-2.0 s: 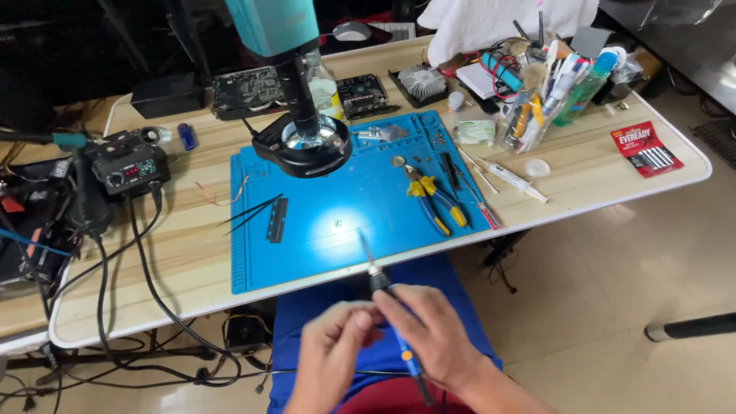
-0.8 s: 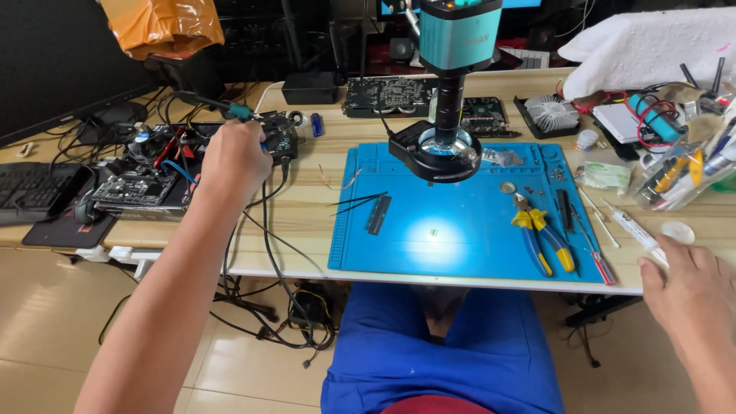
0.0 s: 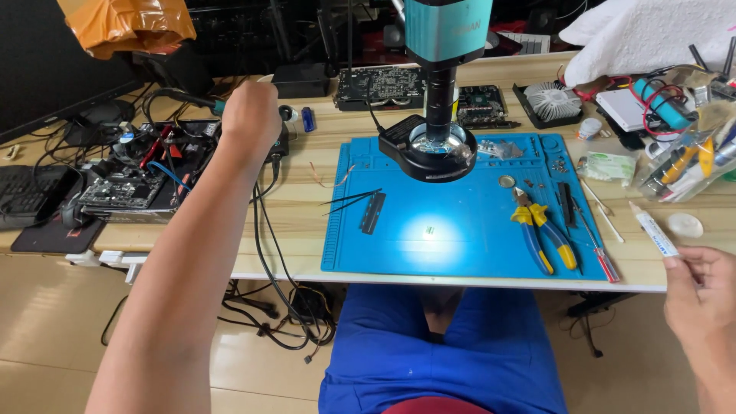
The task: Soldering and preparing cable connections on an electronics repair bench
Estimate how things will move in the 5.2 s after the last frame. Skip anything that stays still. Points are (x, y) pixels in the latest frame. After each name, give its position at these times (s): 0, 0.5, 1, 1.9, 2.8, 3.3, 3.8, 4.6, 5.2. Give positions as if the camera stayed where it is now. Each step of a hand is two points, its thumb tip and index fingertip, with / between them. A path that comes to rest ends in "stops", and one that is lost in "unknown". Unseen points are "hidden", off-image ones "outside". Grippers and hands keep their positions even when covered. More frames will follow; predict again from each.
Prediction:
white flux syringe: (658, 235) (644, 241) (495, 275) (487, 238) (478, 244) stops
black tweezers: (352, 199) (352, 199) (352, 199) (339, 185) (406, 211) stops
left hand: (255, 116)/(270, 115) (274, 113)/(282, 119) (281, 159)/(271, 142) (347, 187)/(348, 182) (405, 211)/(411, 203) (405, 208)/(410, 202) (406, 211)/(410, 206) stops
right hand: (674, 259)/(687, 251) (665, 280)/(663, 271) (518, 325)/(499, 286) (539, 240)/(499, 227) (522, 246)/(488, 233) (514, 243)/(484, 233) (510, 241)/(482, 233) stops

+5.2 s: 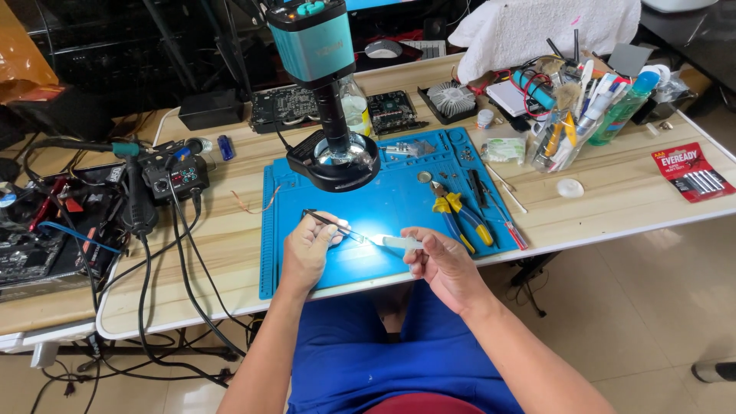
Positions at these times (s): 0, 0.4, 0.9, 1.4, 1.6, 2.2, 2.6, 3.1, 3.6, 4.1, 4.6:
white flux syringe: (400, 243) (400, 243) (401, 244) (397, 243) (397, 243) (395, 246) (402, 244) (401, 243) (402, 245) (415, 239) (550, 203)
right hand: (427, 234)/(406, 234) (428, 234)/(407, 234) (430, 236)/(406, 236) (423, 236)/(402, 234) (422, 236)/(401, 233) (421, 239)/(401, 235) (429, 236)/(408, 234) (428, 237)/(407, 233) (428, 237)/(406, 235) (453, 234)/(424, 230) (562, 222)/(553, 218)

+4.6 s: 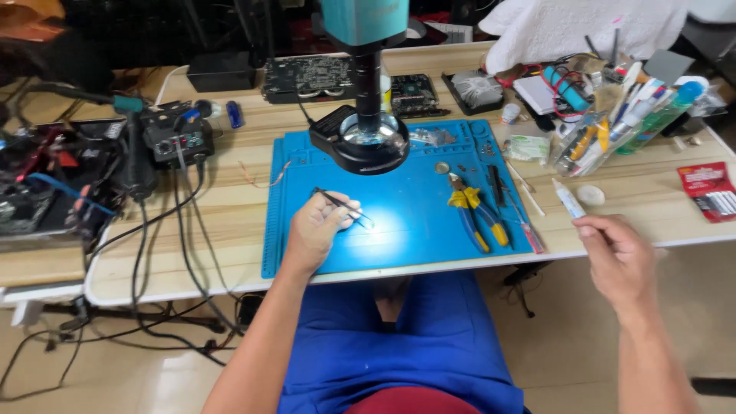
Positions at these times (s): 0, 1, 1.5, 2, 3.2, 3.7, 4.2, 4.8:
black tweezers: (343, 206) (332, 202) (337, 213) (332, 225) stops
thin orange and white wire: (265, 185) (265, 185) (265, 185) hidden (396, 299) (397, 299) (384, 277) (393, 283)
blue and yellow cutting pliers: (471, 207) (471, 207) (471, 207) (471, 207) (471, 207) (471, 207) (469, 202) (449, 316)
left hand: (344, 205)/(350, 201) (326, 212)/(328, 188) (328, 212)/(323, 206) (289, 161)/(288, 167) (391, 306)/(394, 308) (393, 305)/(396, 310) (387, 277)/(395, 279) (404, 275)/(396, 291)
right hand: (587, 229)/(578, 223) (485, 300)/(479, 296) (484, 307)/(486, 302) (485, 321)/(491, 306) (406, 302)/(405, 293) (410, 294)/(402, 303) (464, 229)/(483, 220) (443, 345)/(438, 320)

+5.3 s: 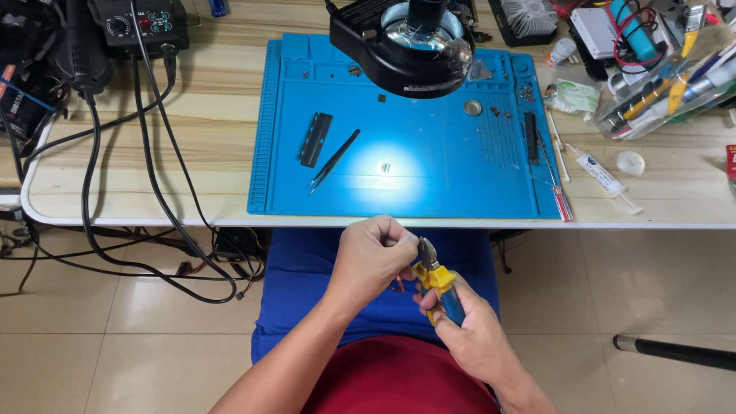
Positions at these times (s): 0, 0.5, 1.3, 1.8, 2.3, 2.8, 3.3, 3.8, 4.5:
thin orange and white wire: (405, 255) (406, 256) (404, 257) (408, 264) (363, 264) (317, 265) (318, 262) (222, 266) (169, 298)
blue and yellow cutting pliers: (438, 283) (438, 282) (434, 284) (438, 290) (514, 190) (502, 155) stops
left hand: (412, 240)/(412, 254) (412, 239)/(413, 252) (412, 241)/(411, 255) (418, 247)/(416, 262) (358, 245)/(366, 254) (291, 267)/(297, 246) (303, 269)/(301, 268) (195, 271)/(201, 273) (132, 304)/(141, 305)
right hand: (435, 310)/(424, 304) (432, 313)/(434, 312) (432, 316)/(425, 312) (437, 318)/(439, 322) (508, 228)/(518, 204) (370, 247)/(366, 243) (316, 256)/(316, 262) (259, 154)/(262, 166) (108, 0)/outside

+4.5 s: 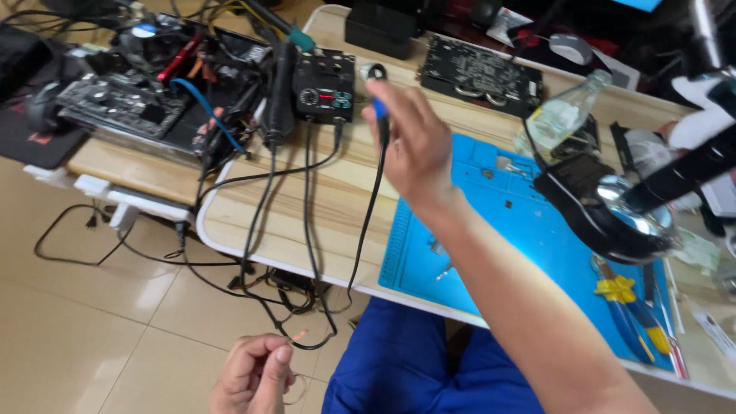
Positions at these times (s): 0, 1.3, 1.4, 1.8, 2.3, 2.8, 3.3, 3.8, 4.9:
blue soldering iron: (378, 106) (636, 301) (636, 301) (633, 305) (635, 305) (636, 306) (614, 309) (599, 303) (608, 302)
thin orange and white wire: (294, 340) (510, 267) (514, 269) (526, 267) (514, 292) (515, 278) (520, 267) (519, 268) (514, 267)
left hand: (284, 347)/(287, 348) (504, 273)/(495, 273) (506, 275)/(500, 275) (519, 276)/(508, 278) (516, 292)/(503, 291) (506, 281)/(497, 280) (508, 274)/(499, 273) (507, 274)/(498, 274) (501, 274)/(492, 274)
right hand: (367, 108)/(370, 85) (627, 298)/(625, 289) (630, 299)/(622, 290) (624, 302)/(621, 290) (622, 303)/(620, 288) (623, 305)/(619, 288) (602, 300)/(596, 293) (591, 297)/(583, 290) (599, 295)/(589, 286)

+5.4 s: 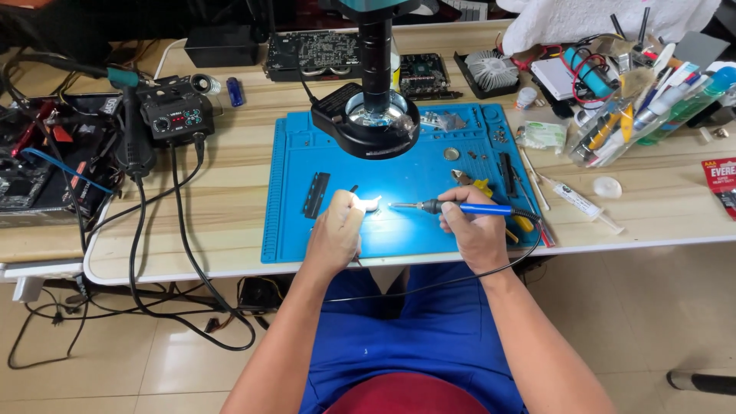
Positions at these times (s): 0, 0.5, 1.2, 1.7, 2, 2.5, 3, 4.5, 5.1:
blue soldering iron: (450, 207) (451, 208) (444, 202) (443, 206) (442, 207) (440, 208) stops
left hand: (360, 214)/(359, 218) (355, 214)/(354, 219) (353, 221)/(356, 225) (352, 222)/(355, 233) (354, 222)/(354, 235) (350, 223)/(356, 235) (350, 225)/(355, 235) (356, 223)/(355, 227) (357, 227)/(357, 230)

